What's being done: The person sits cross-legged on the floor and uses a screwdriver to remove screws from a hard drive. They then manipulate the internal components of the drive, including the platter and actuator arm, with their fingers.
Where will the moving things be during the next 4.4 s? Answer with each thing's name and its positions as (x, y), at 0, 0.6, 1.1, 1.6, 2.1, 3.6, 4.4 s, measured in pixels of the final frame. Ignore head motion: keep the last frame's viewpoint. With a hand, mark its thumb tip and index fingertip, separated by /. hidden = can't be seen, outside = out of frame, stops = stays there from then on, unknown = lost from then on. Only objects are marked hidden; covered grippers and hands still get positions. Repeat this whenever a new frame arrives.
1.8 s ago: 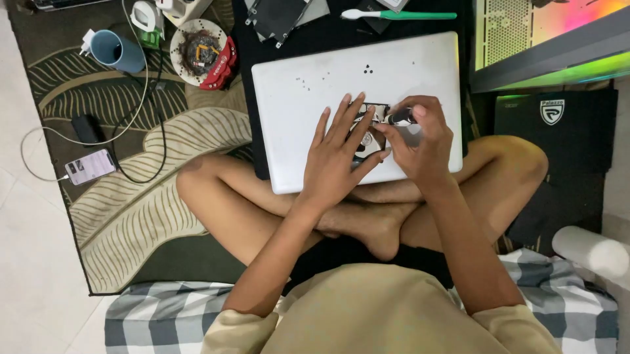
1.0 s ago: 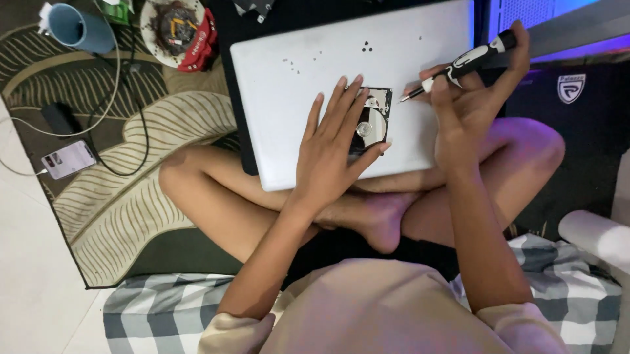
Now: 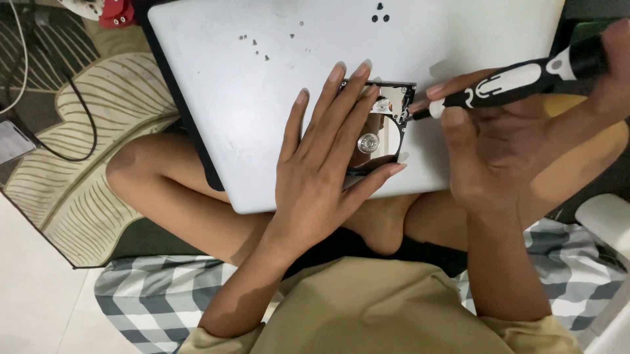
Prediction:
black and white screwdriver: (507, 83) (511, 94) (507, 127) (438, 190) (428, 179) (462, 182) (458, 173)
opened hard drive: (376, 130) (376, 133) (374, 136) (372, 140) (372, 143) stops
left hand: (403, 158)/(373, 90) (407, 174)/(377, 100) (406, 183)/(374, 109) (404, 188)/(350, 114) (405, 193)/(353, 123) (408, 199)/(340, 117) (410, 204)/(340, 121)
right hand: (453, 99)/(593, 55) (465, 112)/(627, 54) (454, 141)/(609, 107) (399, 162)/(484, 232) (427, 161)/(456, 197) (416, 156)/(522, 202) (420, 151)/(507, 186)

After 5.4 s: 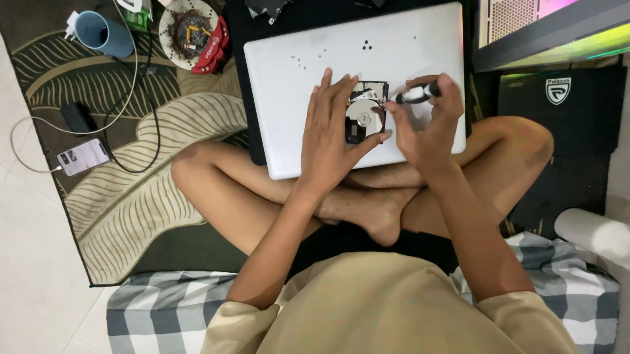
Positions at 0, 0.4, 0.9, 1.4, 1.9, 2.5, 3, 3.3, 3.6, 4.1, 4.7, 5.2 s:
black and white screwdriver: (415, 94) (416, 94) (443, 64) (455, 64) (484, 62) (478, 63) (457, 70) (450, 73) (427, 91) (425, 95) (406, 109) (399, 115)
tiny screw: hidden hidden (388, 103) (396, 102) (411, 55) (419, 53) stops
left hand: (389, 134)/(356, 78) (389, 134)/(368, 93) (390, 135)/(370, 95) (398, 106)/(397, 106) (421, 55)/(424, 53) (386, 125)/(373, 86) (394, 145)/(380, 103) (379, 144)/(372, 94) (388, 139)/(370, 94) stops
right hand: (392, 98)/(440, 77) (398, 100)/(440, 77) (421, 77)/(490, 32) (434, 78)/(497, 31) (463, 70)/(536, 35) (445, 67)/(527, 37) (435, 76)/(504, 40) (432, 81)/(494, 42) (414, 101)/(462, 72) (413, 109)/(461, 80) (392, 115)/(420, 99) (396, 120)/(404, 108)

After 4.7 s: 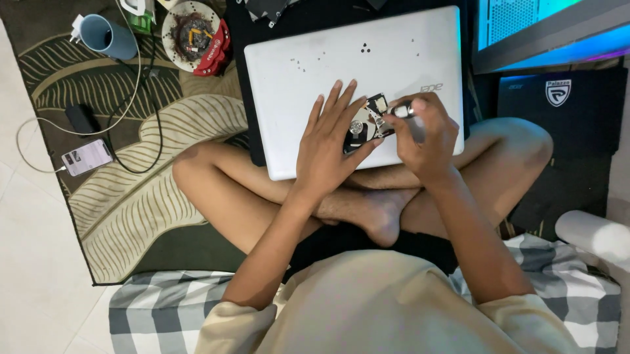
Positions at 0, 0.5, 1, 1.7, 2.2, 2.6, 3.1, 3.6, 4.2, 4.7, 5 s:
black and white screwdriver: (404, 110) (396, 116) (405, 117) (411, 114) (410, 113) (412, 107) (409, 102) (410, 101) (403, 107) (456, 87) (470, 91)
opened hard drive: (365, 123) (366, 124) (365, 125) (365, 124) (366, 125) (366, 124) (366, 125) (366, 125) (365, 125) (368, 126) (379, 127)
tiny screw: hidden hidden hidden hidden hidden hidden hidden hidden hidden (395, 115) (407, 121)
left hand: (384, 141)/(365, 97) (383, 142)/(366, 98) (384, 142)/(365, 100) (384, 143)/(366, 99) (384, 143)/(366, 100) (384, 142)/(365, 100) (384, 143)/(365, 100) (383, 144)/(364, 101) (383, 144)/(364, 100) (384, 143)/(371, 103) (413, 130)/(408, 115)
right hand: (389, 116)/(417, 100) (394, 120)/(401, 109) (389, 122)/(418, 102) (392, 118)/(434, 97) (397, 121)/(437, 98) (395, 117)/(441, 88) (390, 116)/(426, 86) (398, 115)/(431, 83) (379, 123)/(413, 85) (431, 95)/(507, 56) (450, 97)/(529, 60)

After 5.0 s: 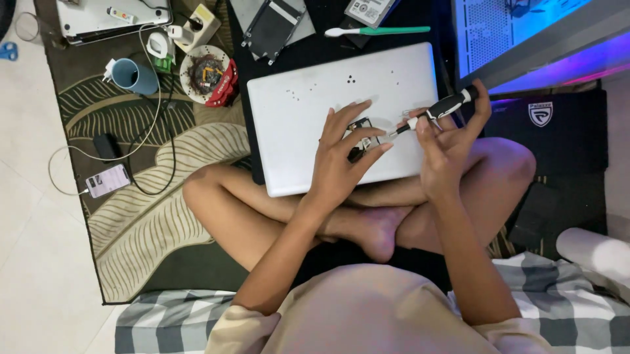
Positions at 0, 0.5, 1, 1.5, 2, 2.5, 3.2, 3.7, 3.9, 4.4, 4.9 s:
black and white screwdriver: (437, 110) (489, 154) (471, 164) (376, 159) (371, 152) (375, 142) (381, 149) (374, 146) (371, 150) hidden hidden
opened hard drive: (358, 141) (358, 141) (358, 141) (351, 145) (349, 146) stops
tiny screw: (388, 139) (402, 85) (401, 93) stops
left hand: (390, 145)/(384, 133) (402, 88)/(405, 84) (372, 121)/(369, 110) (366, 164)/(346, 126) (363, 166)/(346, 125) (362, 166)/(345, 127) (363, 165)/(346, 127) (362, 166)/(346, 128) (362, 168)/(345, 128) (354, 167)/(345, 129) (355, 168)/(344, 129)
right hand: (421, 116)/(483, 82) (474, 157)/(531, 138) (462, 155)/(475, 134) (374, 168)/(367, 147) (375, 159)/(367, 144) (371, 154)/(369, 147) (375, 154)/(375, 152) (373, 152)/(367, 148) (374, 151)/(368, 147) (371, 147)/(373, 155) (373, 147)/(376, 153)

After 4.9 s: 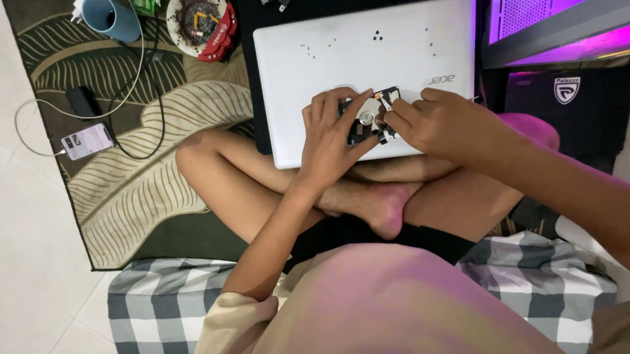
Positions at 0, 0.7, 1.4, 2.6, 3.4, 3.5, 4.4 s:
black and white screwdriver: hidden hidden (436, 143) (553, 243) (509, 198) (516, 204) (506, 182)
opened hard drive: (372, 115) (373, 114) (376, 125) (410, 216) (406, 210) (409, 209) (408, 204)
left hand: (377, 137)/(371, 91) (382, 138)/(373, 91) (391, 150)/(365, 102) (421, 226)/(381, 188) (406, 202)/(370, 190) (409, 200)/(373, 189) (412, 207)/(380, 167)
right hand: (403, 114)/(406, 121) (411, 131)/(405, 119) (408, 138)/(409, 120) (594, 281)/(558, 246) (551, 214)/(519, 189) (549, 225)/(525, 196) (541, 194)/(505, 169)

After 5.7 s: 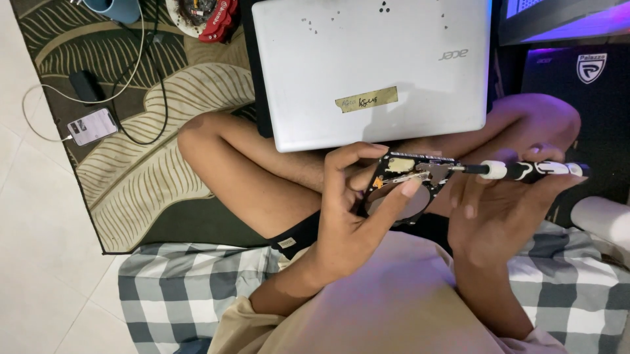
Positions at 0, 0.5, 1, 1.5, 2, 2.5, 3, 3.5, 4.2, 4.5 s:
black and white screwdriver: (522, 170) (524, 172) (520, 179) (522, 186) (518, 181) (533, 175) (470, 207) (484, 178) (494, 171) (494, 168)
left hand: (409, 188)/(381, 156) (412, 190)/(383, 157) (412, 195)/(380, 154) (416, 196)/(410, 184) (414, 190)/(410, 176) (413, 191)/(407, 173) (396, 181)/(412, 165) (364, 189)/(383, 139) (362, 192)/(387, 140) (362, 190)/(380, 137)
right hand: (570, 182)/(532, 155) (564, 185)/(530, 162) (569, 192)/(520, 142) (532, 209)/(565, 191) (565, 192)/(532, 168) (484, 192)/(590, 166) (425, 182)/(451, 163) (442, 160)/(448, 163) (455, 153)/(453, 165) (456, 156)/(456, 163)

